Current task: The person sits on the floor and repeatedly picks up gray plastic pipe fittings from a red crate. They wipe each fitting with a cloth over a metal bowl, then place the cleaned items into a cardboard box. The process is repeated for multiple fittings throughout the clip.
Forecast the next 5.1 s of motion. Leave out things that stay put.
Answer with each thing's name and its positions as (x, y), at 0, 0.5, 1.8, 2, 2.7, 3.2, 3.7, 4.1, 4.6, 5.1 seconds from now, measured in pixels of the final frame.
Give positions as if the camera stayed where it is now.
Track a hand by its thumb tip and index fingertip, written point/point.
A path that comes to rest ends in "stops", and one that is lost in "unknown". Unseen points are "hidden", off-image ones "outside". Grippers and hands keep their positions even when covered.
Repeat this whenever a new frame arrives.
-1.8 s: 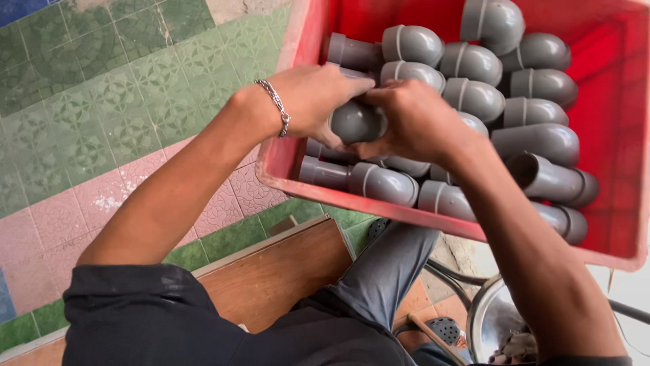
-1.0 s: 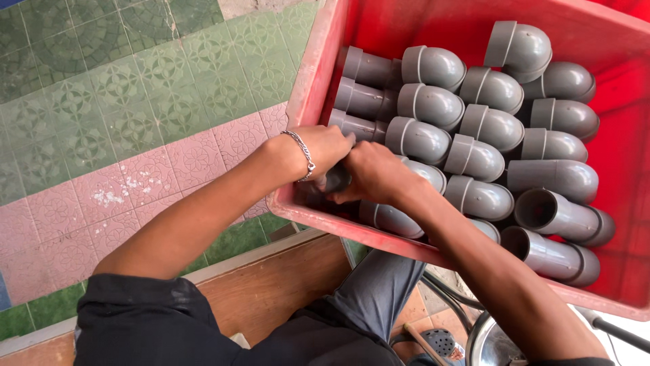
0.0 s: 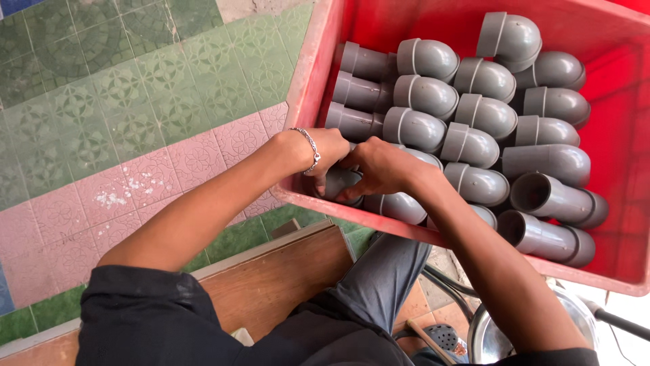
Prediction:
dark gray PVC elbow fitting: (342, 183) (360, 164) hidden hidden hidden hidden hidden hidden hidden hidden
brown wiping cloth: (539, 363) (539, 363) (539, 363) (539, 363) (539, 363) (539, 363) (539, 363) (539, 363) (543, 358) outside
left hand: (318, 197)/(329, 168) (341, 189)/(347, 156) outside outside outside outside outside outside/(556, 352) (507, 341)/(538, 317) (503, 330)/(537, 316)
right hand: (339, 201)/(340, 177) (345, 191)/(349, 162) outside outside outside outside outside outside outside outside

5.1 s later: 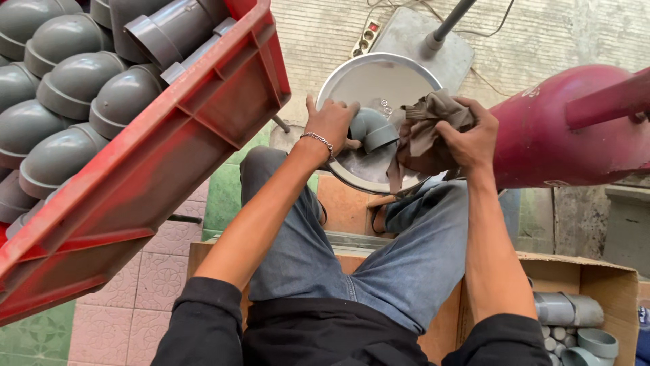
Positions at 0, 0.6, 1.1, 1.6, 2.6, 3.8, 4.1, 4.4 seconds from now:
blue-gray PVC elbow fitting: (371, 128) (365, 120) (362, 114) (362, 113) (362, 112) (359, 116) stops
brown wiping cloth: (431, 132) (385, 123) (382, 120) (382, 119) (384, 125) (376, 130) stops
left hand: (356, 146)/(356, 108) (359, 141)/(357, 110) (358, 141)/(356, 112) (358, 148)/(357, 113) (356, 134)/(355, 114) (349, 150)/(366, 110) (354, 149)/(363, 109) (356, 148)/(370, 104)
right hand: (439, 124)/(448, 97) (368, 99)/(383, 99) (377, 90)/(381, 93) (376, 91)/(384, 93) (376, 86)/(390, 97) (373, 135)/(365, 122) (385, 87)/(390, 107) (370, 132)/(373, 114)

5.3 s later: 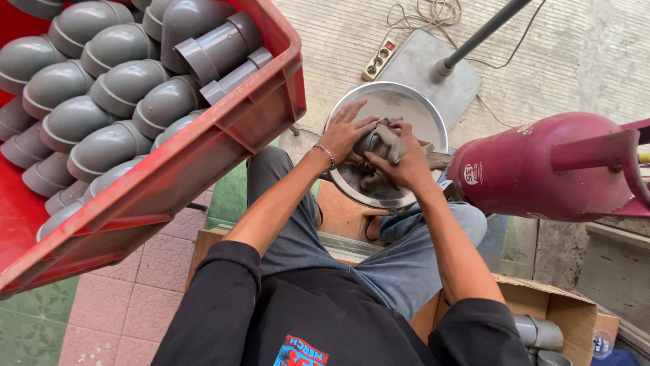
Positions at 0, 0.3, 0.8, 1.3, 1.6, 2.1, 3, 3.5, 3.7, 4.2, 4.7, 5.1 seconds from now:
brown wiping cloth: (386, 155) (383, 153) (384, 158) (385, 146) (388, 144) (395, 150) (398, 149) (402, 152) (393, 154) (403, 153) (406, 152) (399, 150)
left hand: (359, 161)/(376, 124) (360, 134)/(377, 121) (360, 160)/(378, 121) (370, 150)/(383, 119) (364, 157)/(374, 126) (363, 167)/(372, 133) (368, 164)/(379, 131) (366, 168)/(376, 135) (365, 151)/(384, 127) (373, 171)/(374, 138) (381, 163)/(368, 135) (381, 162)/(375, 126)
right hand: (360, 150)/(391, 122) (369, 165)/(382, 130) (376, 130)/(378, 120) (383, 151)/(389, 130) (386, 119)/(395, 121) (388, 125)/(395, 129) (387, 170)/(392, 138) (393, 133)/(400, 131) (387, 156)/(387, 139) (411, 121)/(418, 123) (398, 158)/(405, 145) (396, 150)/(398, 133)

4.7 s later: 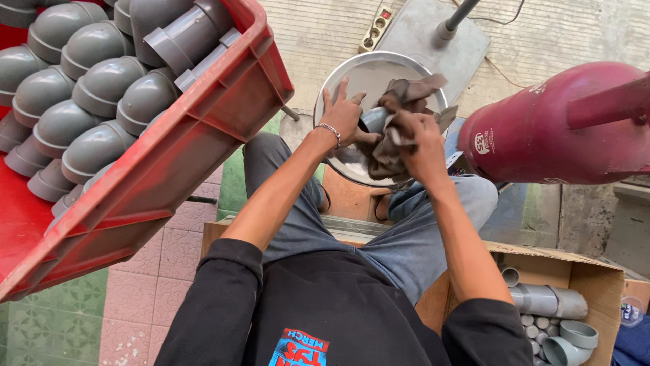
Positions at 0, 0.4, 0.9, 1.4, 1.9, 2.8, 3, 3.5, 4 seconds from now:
blue-gray PVC elbow fitting: (374, 121) (371, 122) (377, 121) (367, 125) (372, 130) (364, 135) (367, 132) hidden hidden
brown wiping cloth: (400, 127) (391, 126) (399, 127) (394, 124) (397, 132) (384, 136) (388, 134) (376, 124) (384, 135)
left hand: (376, 141)/(362, 114) (377, 140)/(368, 103) (381, 140)/(366, 110) (377, 143)/(358, 114) (370, 150)/(362, 116) (365, 154)/(372, 114) (366, 152)/(374, 111) (358, 120)/(370, 109) (367, 123)/(376, 119)
right hand: (392, 134)/(399, 120) (389, 126)/(389, 108) (391, 113)/(403, 106) (393, 151)/(394, 125) (376, 138)/(407, 101) (398, 158)/(392, 113) (393, 155)/(398, 112) (371, 147)/(373, 127) (381, 111)/(398, 125)

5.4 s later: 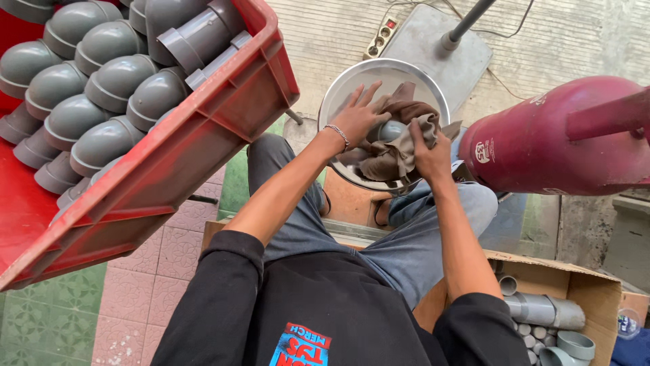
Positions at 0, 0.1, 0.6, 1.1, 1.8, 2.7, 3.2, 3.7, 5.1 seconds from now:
blue-gray PVC elbow fitting: (389, 131) (390, 127) (389, 116) (381, 122) (376, 121) (374, 124) (378, 125) (382, 125) (382, 117)
brown wiping cloth: (404, 140) (401, 149) (399, 149) (435, 137) (403, 121) (394, 129) (389, 126) (401, 143) (424, 136)
left hand: (367, 147)/(386, 116) (366, 140)/(385, 107) (400, 133)/(380, 114) (366, 137)/(373, 108) (365, 139)/(377, 109) (364, 143)/(378, 111) (369, 130)/(382, 112) (380, 142)/(376, 111) (369, 123)/(367, 102)
right hand: (412, 122)/(408, 129) (391, 144)/(408, 137) (394, 147)/(397, 143) (463, 129)/(455, 118) (389, 137)/(400, 121) (390, 137)/(398, 121) (378, 136)/(385, 126) (430, 128)/(428, 120) (420, 122)/(430, 104)

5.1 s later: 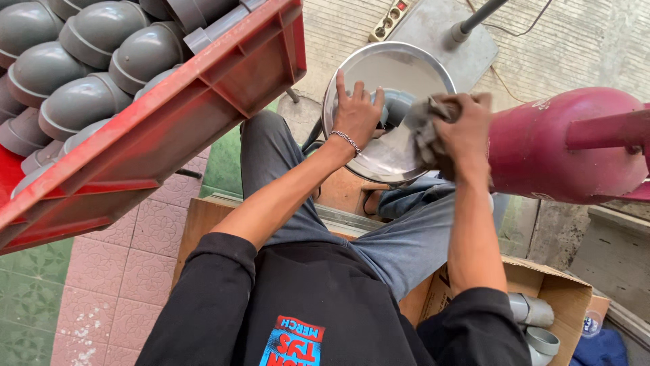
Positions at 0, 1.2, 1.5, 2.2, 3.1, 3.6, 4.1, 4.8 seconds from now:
blue-gray PVC elbow fitting: (392, 107) (390, 107) (392, 107) (388, 104) (389, 110) (395, 112) (394, 115) (389, 123)
brown wiping cloth: (435, 132) (429, 122) (428, 134) (397, 130) (399, 132) (413, 144) (425, 122) (414, 121)
left hand: (377, 111)/(379, 89) (377, 131)/(378, 94) (374, 132)/(377, 97) (374, 130)/(377, 97) (373, 110)/(378, 101) (379, 111)/(381, 98) (379, 118)/(387, 96) (368, 131)/(387, 101)
right hand: (433, 117)/(445, 99) (410, 152)/(441, 123) (416, 141)/(438, 115) (390, 137)/(395, 121) (390, 148)/(397, 130) (398, 149)/(408, 133) (413, 124)/(417, 102) (404, 132)/(403, 108)

